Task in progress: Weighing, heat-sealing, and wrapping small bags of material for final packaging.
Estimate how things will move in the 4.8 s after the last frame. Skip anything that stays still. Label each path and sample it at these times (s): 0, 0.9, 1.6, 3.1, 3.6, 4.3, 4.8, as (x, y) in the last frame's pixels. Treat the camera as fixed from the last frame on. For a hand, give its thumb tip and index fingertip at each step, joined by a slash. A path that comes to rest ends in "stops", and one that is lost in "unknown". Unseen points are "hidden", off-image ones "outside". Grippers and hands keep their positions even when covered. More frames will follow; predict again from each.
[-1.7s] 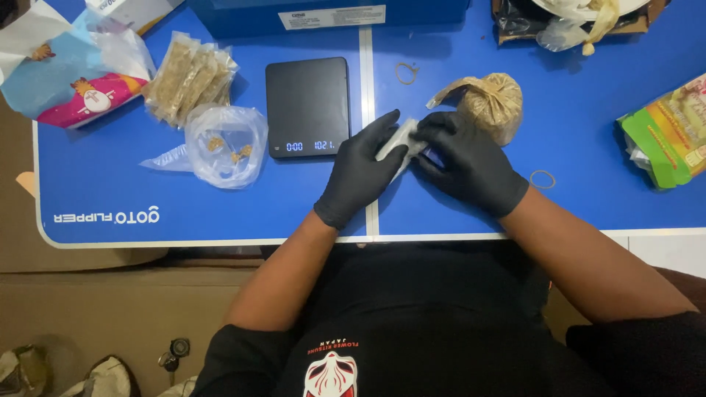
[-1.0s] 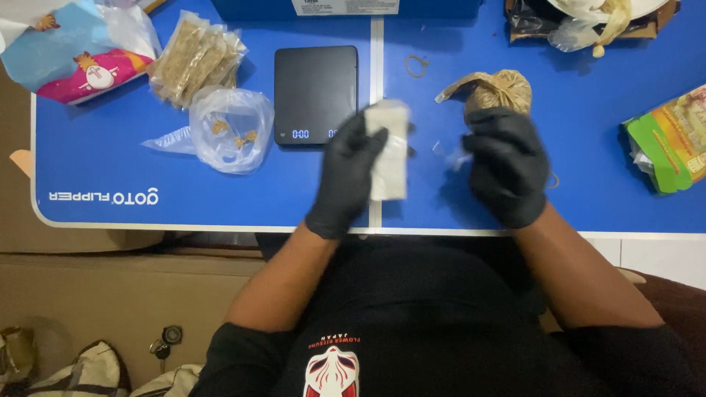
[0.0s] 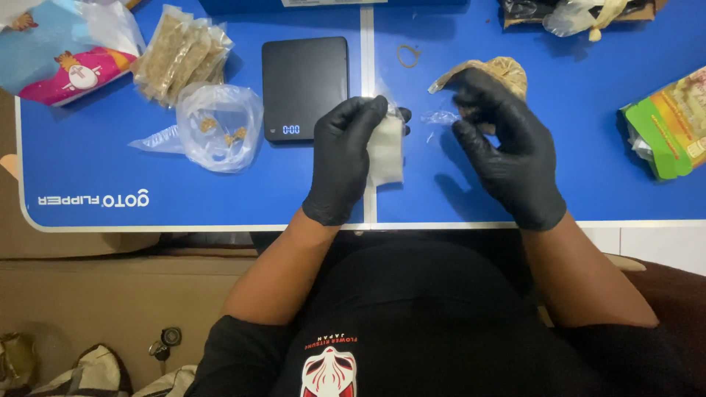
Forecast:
clear wrapped pack of small plastic bags: (386, 146) (424, 143) (425, 142) (436, 163) (432, 135) (593, 58) (562, 75)
torn strip of clear plastic: (439, 118) hidden hidden hidden hidden (457, 114) hidden
left hand: (387, 98)/(395, 109) (431, 144)/(425, 118) (412, 128)/(413, 122) (429, 154)/(436, 155) (430, 131)/(414, 128) (441, 152)/(453, 104) (424, 121)/(440, 118)
right hand: (459, 121)/(465, 85) (444, 119)/(445, 127) (430, 132)/(444, 132) (458, 142)/(454, 140) (458, 134)/(462, 99) (604, 47)/(577, 49) (570, 77)/(578, 63)

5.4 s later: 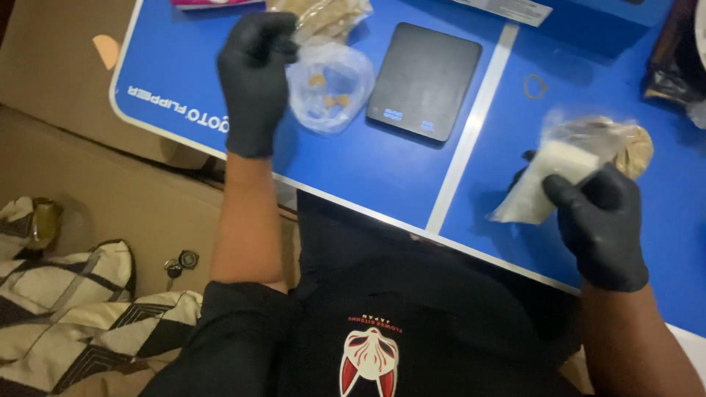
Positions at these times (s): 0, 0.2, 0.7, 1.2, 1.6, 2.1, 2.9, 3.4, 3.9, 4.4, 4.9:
clear wrapped pack of small plastic bags: (554, 174) (499, 162) (486, 137) (481, 118) (487, 88) (496, 80) (539, 113) (546, 157) (545, 160) (542, 170) (540, 187)
left hand: (283, 42)/(295, 26) (197, 23)/(212, 22) (169, 25)/(186, 42) (296, 39)/(304, 32) (518, 46)/(518, 44) (541, 82)/(535, 70) (534, 129)/(521, 100) (533, 151)/(530, 137) (535, 160)/(536, 141) (542, 169)/(541, 147) (537, 189)/(528, 173)
right hand: (552, 177)/(552, 156) (495, 168)/(486, 144) (481, 140)/(478, 119) (470, 171)/(467, 111) (470, 166)/(485, 95) (483, 160)/(478, 138) (607, 118)/(609, 111) (591, 162)/(588, 147) (590, 174)/(595, 168) (585, 186)/(583, 166) (586, 196)/(575, 180)

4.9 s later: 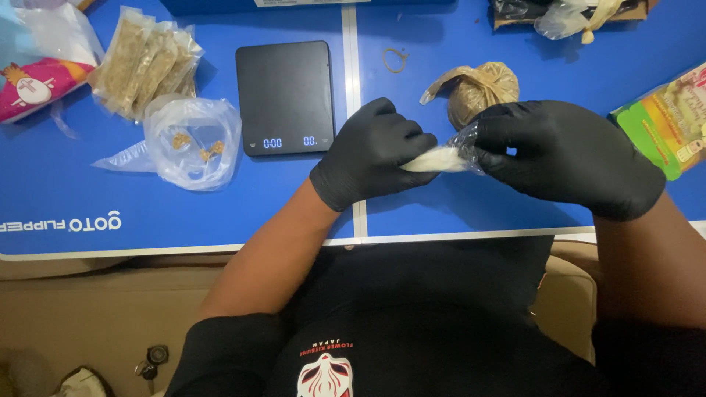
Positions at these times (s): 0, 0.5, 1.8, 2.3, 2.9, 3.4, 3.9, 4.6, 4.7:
clear wrapped pack of small plastic bags: (441, 159) (434, 155) (431, 153) (467, 122) (590, 71) (593, 59) (568, 51) stops
thin white stack of small plastic bags: hidden hidden (474, 152) (548, 111) outside (694, 1) (465, 116) (432, 167) (432, 167)
left hand: (439, 161)/(424, 149) (432, 158)/(415, 148) (437, 160)/(417, 141) (501, 152)/(490, 97) (577, 60)/(576, 53) (636, 63)/(624, 17) (458, 73)/(462, 43) (439, 86)/(445, 81) (446, 96)/(451, 81)
right hand: (483, 155)/(468, 142) (454, 163)/(452, 142) (485, 161)/(489, 145) (597, 104)/(574, 101) outside outside (470, 120)/(479, 94) (444, 146)/(451, 124) (448, 137)/(464, 99)

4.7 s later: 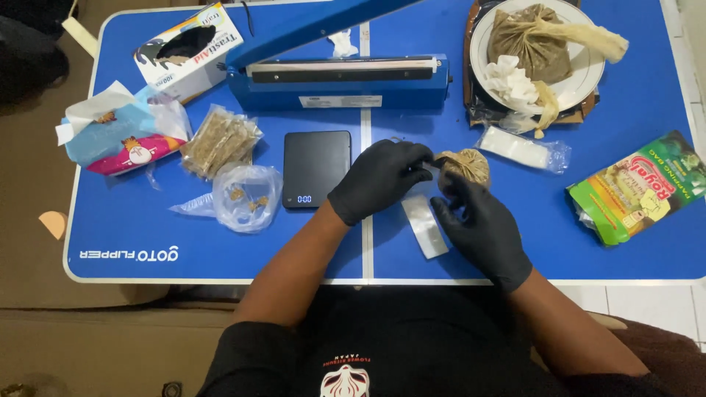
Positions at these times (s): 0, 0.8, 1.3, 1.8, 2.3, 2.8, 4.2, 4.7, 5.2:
single small clear plastic bag: (430, 172) (424, 189) (427, 189) (435, 183) (422, 171) (422, 173) (437, 179) stops
left hand: (430, 174)/(433, 165) (415, 168)/(416, 168) (404, 170)/(409, 167) (426, 181)/(427, 167) (410, 172)/(408, 175) (420, 175)/(412, 142) (432, 196)/(443, 184) (426, 191)/(440, 174) (432, 195)/(446, 181)
right hand: (432, 202)/(444, 176) (427, 193)/(431, 193) (453, 175)/(454, 172) (444, 178)/(452, 176) (440, 162)/(435, 176) (430, 176)/(433, 176) (435, 181)/(437, 185) (437, 185)/(436, 188) (438, 186)/(438, 189)

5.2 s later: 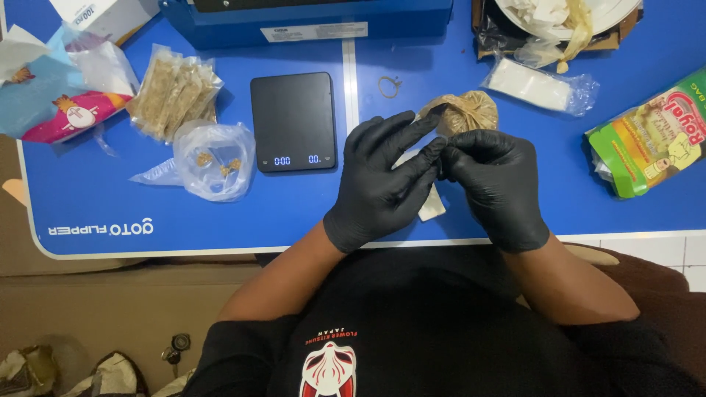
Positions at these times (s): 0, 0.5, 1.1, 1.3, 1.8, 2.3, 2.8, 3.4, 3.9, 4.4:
single small clear plastic bag: (439, 146) (432, 140) (438, 138) (437, 138) (441, 145) (438, 140) (430, 151) (420, 137) (418, 133) (412, 133)
left hand: (430, 164)/(448, 149) (428, 160)/(437, 147) (430, 164)/(438, 149) (429, 165)/(439, 149) (436, 170)/(449, 156) (428, 168)/(439, 149) (423, 161)/(433, 136) (419, 159)/(419, 151) (410, 154)/(412, 151) (408, 156)/(410, 150)
right hand: (438, 148)/(437, 151) (438, 144)/(438, 144) (438, 152)/(443, 153) (436, 152)/(441, 154) (439, 148)/(441, 149) (431, 152)/(435, 148) (428, 152)/(431, 147) (428, 144)/(431, 143) (421, 150)/(424, 153) (423, 143)/(421, 144)

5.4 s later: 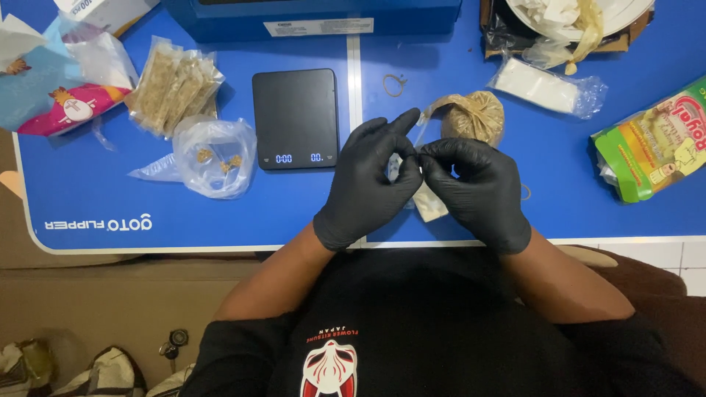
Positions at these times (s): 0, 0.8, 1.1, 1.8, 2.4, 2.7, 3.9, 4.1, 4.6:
single small clear plastic bag: (420, 138) (430, 148) (416, 176) (413, 176) (421, 173) (424, 165) (416, 163) stops
left hand: (410, 156)/(414, 157) (422, 164)/(427, 155) (404, 183)/(409, 171) (403, 167)/(408, 165) (416, 188)/(417, 157) (417, 176)/(422, 150) (411, 171)/(421, 134) stops
right hand: (422, 153)/(425, 152) (429, 153)/(428, 149) (432, 173)/(428, 164) (426, 180)/(422, 171) (421, 178)/(424, 179) (417, 173)/(419, 166) (419, 173)/(421, 167) stops

